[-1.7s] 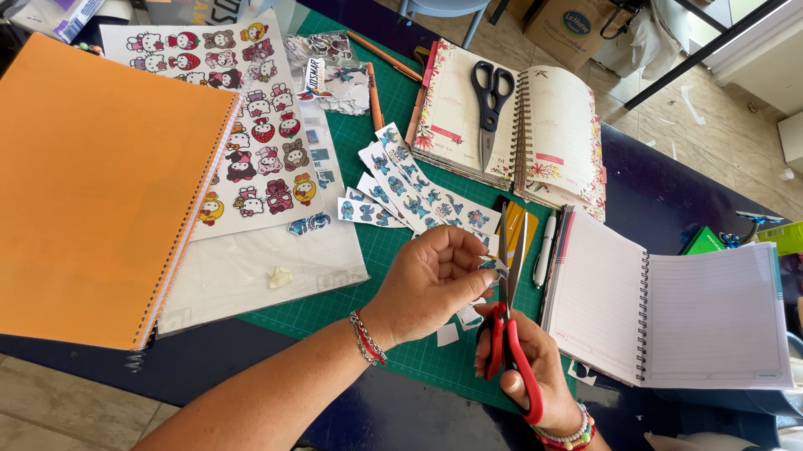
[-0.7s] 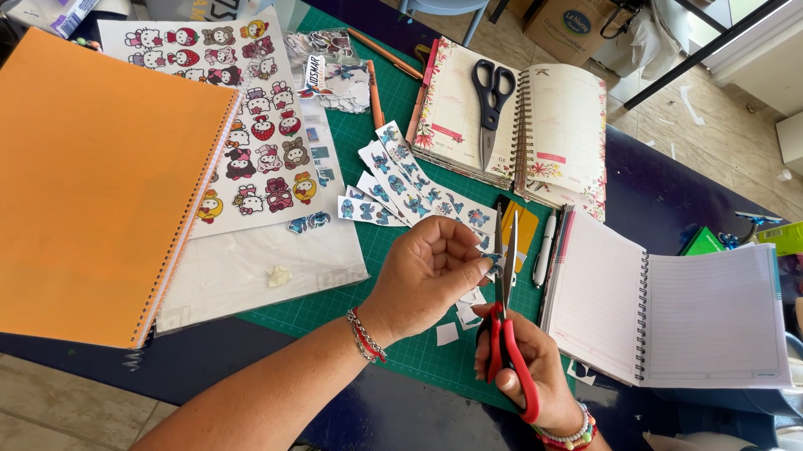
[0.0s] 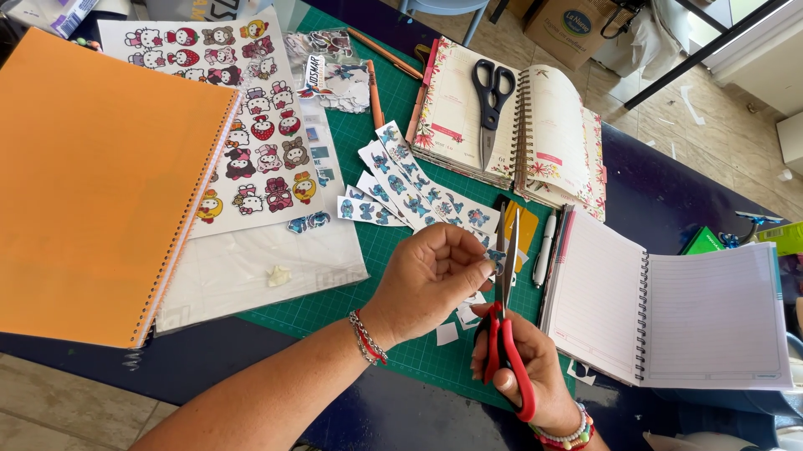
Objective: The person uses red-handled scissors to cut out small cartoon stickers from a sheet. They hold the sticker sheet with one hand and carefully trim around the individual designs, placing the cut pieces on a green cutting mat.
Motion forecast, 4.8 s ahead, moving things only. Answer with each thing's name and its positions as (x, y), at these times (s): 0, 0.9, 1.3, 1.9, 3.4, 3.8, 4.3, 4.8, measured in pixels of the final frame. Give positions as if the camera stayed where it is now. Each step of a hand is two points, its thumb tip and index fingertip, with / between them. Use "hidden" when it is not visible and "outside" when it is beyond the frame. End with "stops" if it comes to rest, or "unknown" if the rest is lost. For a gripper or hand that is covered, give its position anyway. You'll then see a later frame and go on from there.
small blue cartoon sticker: (496, 261) (498, 272) (496, 273) (490, 273) (505, 290) stops
left hand: (489, 269)/(484, 258) (492, 280)/(492, 269) (490, 275)/(493, 267) (490, 273)/(488, 265) (499, 290)/(496, 282) stops
right hand: (501, 374)/(475, 306) (513, 375)/(476, 304) (510, 379)/(472, 310) (505, 380)/(471, 311) (517, 382)/(476, 324) (512, 380)/(475, 333) (509, 380)/(479, 312) (509, 379)/(480, 312)

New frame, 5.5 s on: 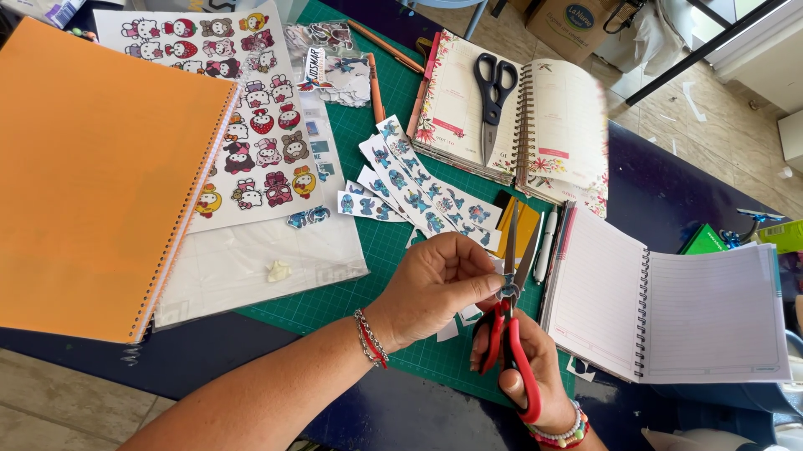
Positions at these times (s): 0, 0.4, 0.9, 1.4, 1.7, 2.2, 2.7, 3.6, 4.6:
red-handled scissors: (508, 309) (507, 309) (505, 310) (504, 312) (510, 299) (507, 299) (518, 297) (588, 277) (519, 324)
small blue cartoon sticker: (507, 287) (501, 283) (496, 277) (491, 270) (444, 257) (372, 235) (306, 216) (298, 219) (298, 219)
long strip of blue cartoon stickers: (414, 199) (414, 199) (414, 199) (414, 199) (414, 199) (414, 199) (414, 199) (427, 199) (420, 298)
left hand: (498, 283)/(493, 273) (492, 273)/(486, 259) (492, 272)/(483, 258) (488, 264)/(488, 259) (430, 188)/(431, 183) (303, 215)/(321, 205) (323, 274)/(332, 244) (450, 222)/(466, 226) (456, 249)/(482, 222)
right hand: (511, 376)/(480, 304) (512, 374)/(478, 303) (508, 377)/(475, 305) (506, 379)/(478, 308) (504, 350)/(486, 293) (497, 351)/(487, 292) (506, 349)/(495, 289) (560, 310)/(567, 264) (554, 394)/(487, 324)

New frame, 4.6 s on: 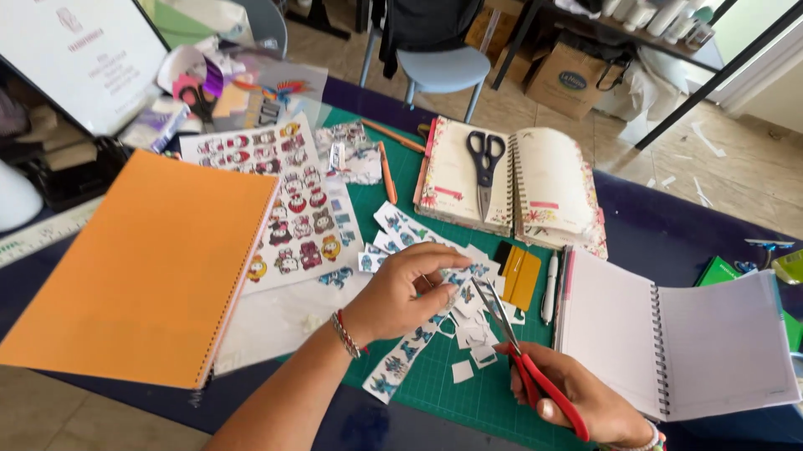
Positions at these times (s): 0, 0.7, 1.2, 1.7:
red-handled scissors: (516, 351) (505, 369) stops
long strip of blue cartoon stickers: (424, 328) (415, 353) stops
left hand: (454, 289)/(471, 265) (457, 339)/(481, 309) (454, 345)/(482, 314) (453, 345)/(477, 310)
right hand: (545, 405)/(493, 355) (531, 415)/(486, 375) (531, 416)/(486, 378) (527, 421)/(485, 376)

